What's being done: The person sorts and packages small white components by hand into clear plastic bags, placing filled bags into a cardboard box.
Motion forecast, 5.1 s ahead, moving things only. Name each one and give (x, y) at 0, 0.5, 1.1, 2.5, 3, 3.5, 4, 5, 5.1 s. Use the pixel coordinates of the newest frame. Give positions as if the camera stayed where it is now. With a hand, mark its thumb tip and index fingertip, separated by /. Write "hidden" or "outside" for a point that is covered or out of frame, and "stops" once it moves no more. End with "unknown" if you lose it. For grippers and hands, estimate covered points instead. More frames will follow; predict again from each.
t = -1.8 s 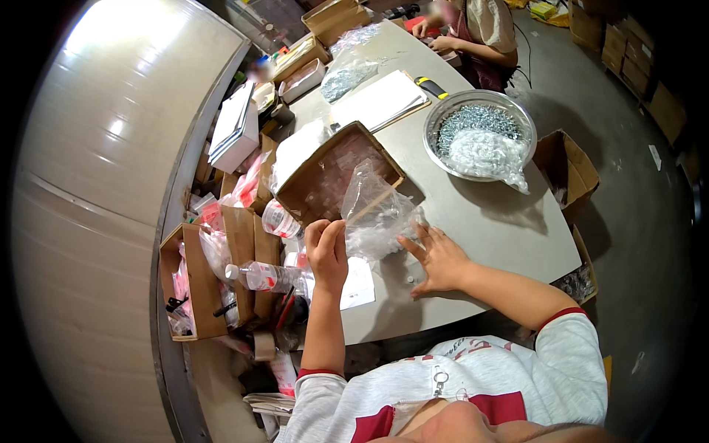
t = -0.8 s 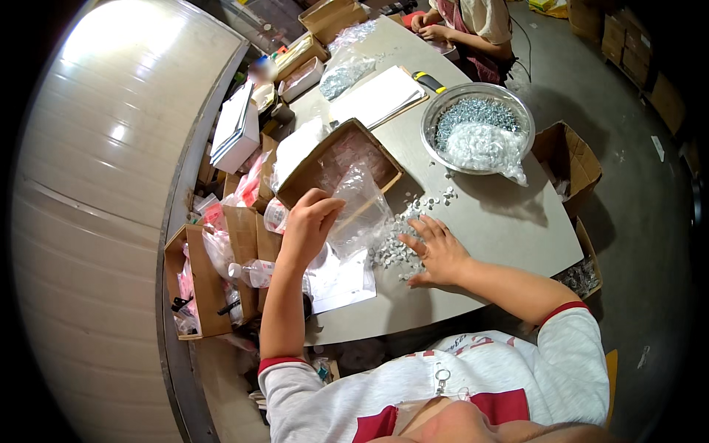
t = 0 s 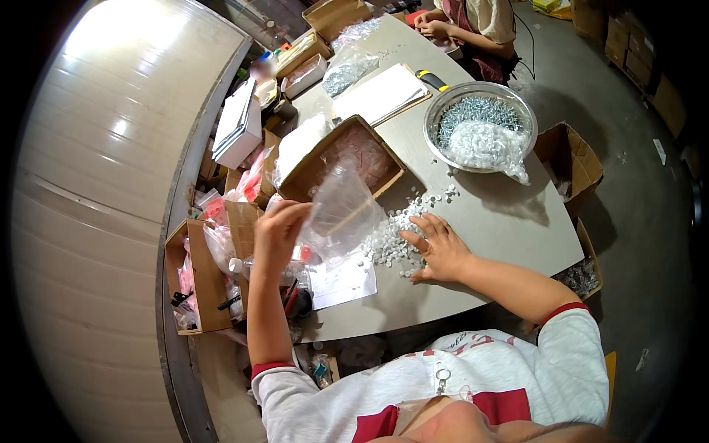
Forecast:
large clear plastic bag: (341, 213) (392, 214) (620, 186) hidden hidden hidden hidden hidden hidden
pile of small white plastic caps: (395, 238) (395, 238) (395, 238) (398, 230) (411, 233) (416, 236) (410, 236) stops
left hand: (303, 213)/(307, 206) (344, 249)/(342, 239) (420, 294)/(398, 266) (454, 265)/(440, 236) (388, 170)/(379, 162) (388, 199)/(379, 195) (342, 346)/(323, 347) (370, 267)/(366, 268) (373, 257)/(370, 257)
right hand: (410, 280)/(401, 232) (426, 261)/(429, 221) (618, 232)/(636, 226) (436, 188)/(439, 155) (426, 211)/(426, 199) (427, 217)/(427, 199) (434, 204)/(432, 192) stops

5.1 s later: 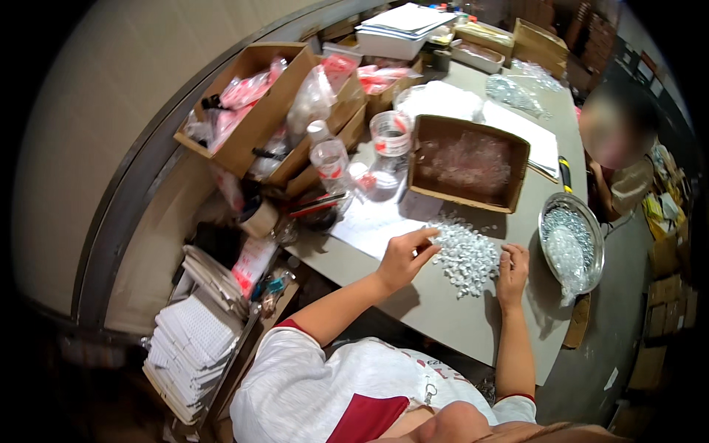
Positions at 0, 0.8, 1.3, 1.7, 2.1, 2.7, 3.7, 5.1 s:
small clear zip bag: hidden hidden hidden hidden hidden (485, 199) (469, 232) (474, 271)
left hand: (435, 247)/(431, 244) (480, 184)/(479, 192) (478, 187)/(480, 201) (482, 194)/(497, 214) (481, 203)/(486, 220) (485, 200)/(478, 198) (466, 235)/(472, 232) (484, 281)/(472, 273)
right hand: (503, 253)/(503, 248) (494, 252)/(494, 247) (538, 248)/(503, 228) (538, 247)/(504, 230) (536, 247)/(504, 232) (527, 244)/(507, 239) (515, 256)/(510, 252) (501, 282)/(501, 276)

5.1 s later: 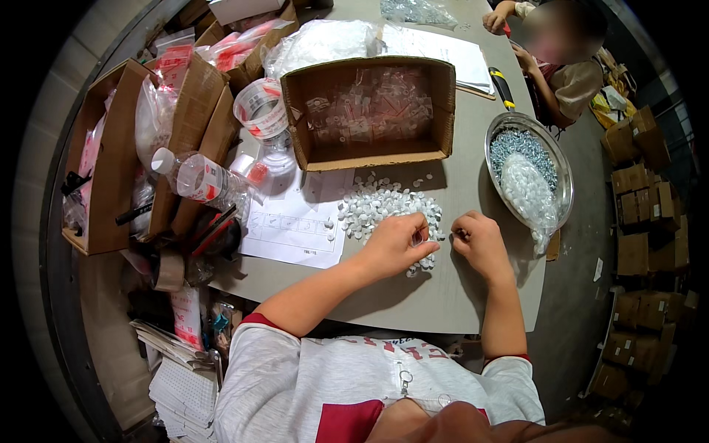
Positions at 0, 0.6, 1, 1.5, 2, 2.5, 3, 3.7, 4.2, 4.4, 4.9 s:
small clear zip bag: (421, 238) (426, 251) (414, 229) (416, 231) (426, 249) (433, 252) (438, 240) (442, 251) (541, 309) hidden hidden
left hand: (436, 248)/(419, 240) (439, 266)/(434, 258) (439, 235)/(426, 234) (437, 239)/(421, 233) (438, 262)/(432, 253) (442, 285)/(435, 266) (439, 246)/(438, 233) (434, 247)/(434, 243) (385, 123)/(381, 109) (385, 119)/(377, 111) (360, 125)/(364, 103)
right hand: (457, 236)/(455, 229) (437, 251)/(437, 242) (443, 245)/(441, 228) (445, 240)/(445, 230) (437, 258)/(438, 245) (436, 271)/(431, 258) (445, 246)/(450, 239) (454, 255)/(454, 250) (546, 308)/(546, 307) (532, 301)/(532, 301) (548, 293)/(553, 287)

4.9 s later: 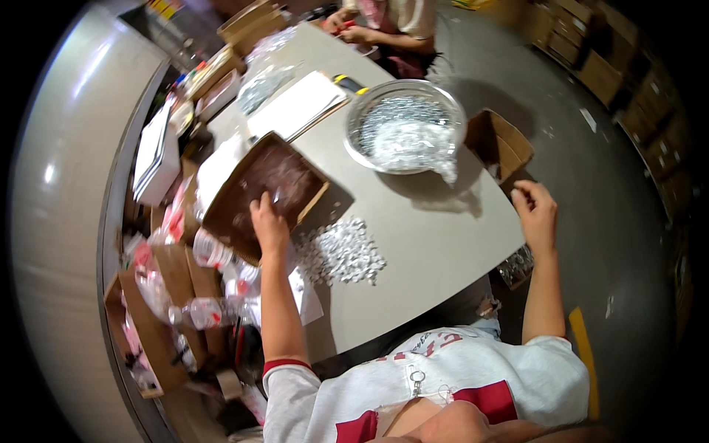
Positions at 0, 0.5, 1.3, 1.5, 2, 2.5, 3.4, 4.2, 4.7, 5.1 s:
small clear zip bag: hidden (266, 216) (347, 233) (353, 245) (375, 256) (381, 263) (361, 253) (378, 265) (386, 259) (400, 258)
left hand: (276, 209)/(267, 193) (263, 225)/(257, 211) (351, 238)/(350, 230) (360, 245)/(360, 244) (392, 263)/(374, 254) (396, 269)/(386, 261) (377, 250)/(367, 258) (398, 280)/(393, 267) (385, 262)/(379, 256) (398, 262)/(393, 258)
right hand: (515, 195)/(516, 186) (398, 268)/(385, 258) (418, 259)/(402, 248) (420, 256)/(399, 247) (417, 254)/(410, 248) (377, 266)/(372, 257) (401, 264)/(396, 257) (386, 271)/(376, 263) (398, 260)/(398, 254) (407, 258)/(408, 256)

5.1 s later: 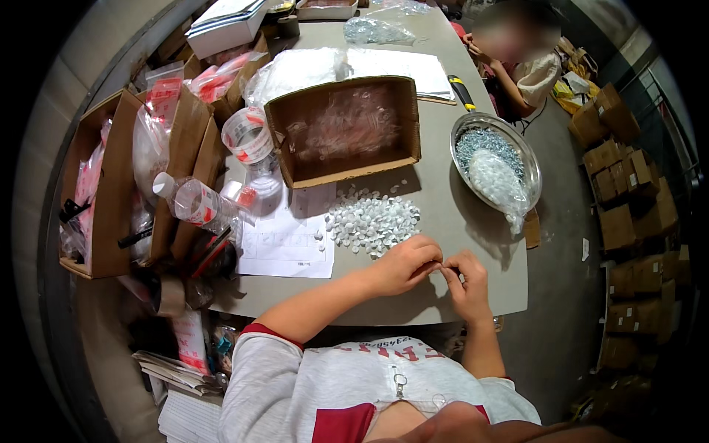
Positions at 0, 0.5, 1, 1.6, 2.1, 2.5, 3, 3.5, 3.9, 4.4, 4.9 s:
small clear zip bag: (439, 266) (493, 268) hidden hidden hidden hidden hidden hidden hidden hidden hidden
small clear zip bag: hidden hidden hidden (391, 189) (395, 209) (405, 223) (417, 256) (398, 232) (399, 231) (400, 234) (410, 260)
left hand: (435, 269)/(434, 262) (425, 216)/(421, 200) (384, 170)/(364, 165) (385, 193)/(390, 186) (400, 212)/(399, 209) (412, 231)/(411, 227) (427, 272)/(416, 260) (419, 243)/(401, 241) (419, 240)/(400, 240) (419, 243)/(400, 241) (419, 276)/(419, 262)
right hand: (444, 269)/(446, 268) (505, 270)/(506, 268) (516, 266)/(521, 260) (420, 276)/(414, 255) (425, 266)/(421, 252) (437, 266)/(435, 256) (429, 259)/(426, 250) (424, 269)/(421, 251) (412, 274)/(411, 259) (421, 272)/(420, 263) (419, 262)/(416, 251)

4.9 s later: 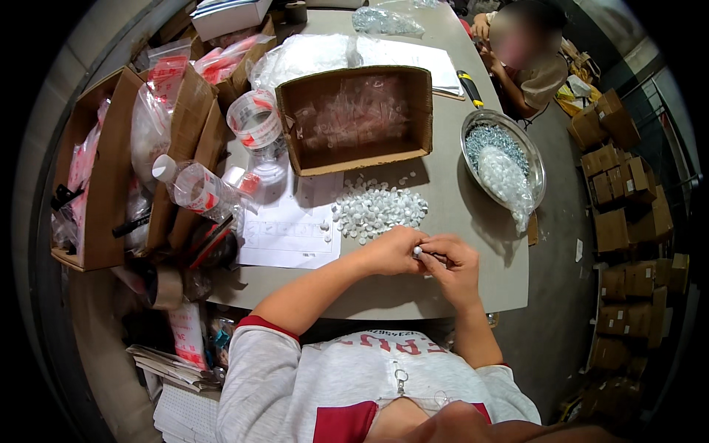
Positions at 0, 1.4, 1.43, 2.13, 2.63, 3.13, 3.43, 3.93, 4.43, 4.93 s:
small clear zip bag: (418, 254) (439, 260) (444, 264) hidden hidden hidden hidden hidden hidden hidden
small clear zip bag: hidden hidden hidden hidden (373, 118) (399, 182) (400, 196) (412, 224) (415, 233) (424, 253)
left hand: (426, 270)/(425, 255) (435, 259)/(436, 252) (435, 257)/(436, 249) (394, 135)/(387, 135) (368, 127)/(366, 124) (393, 183)/(393, 177) (402, 203)/(401, 198) (424, 228)/(419, 223) (428, 245)/(418, 237) (424, 264)/(423, 253)
right hand: (427, 255)/(425, 245) (453, 264)/(455, 262) (457, 264)/(459, 262) (531, 266)/(535, 265) (399, 273)/(393, 252) (431, 275)/(431, 250) (426, 269)/(425, 255) (432, 268)/(432, 260) (442, 264)/(443, 258) (429, 255)/(430, 246)

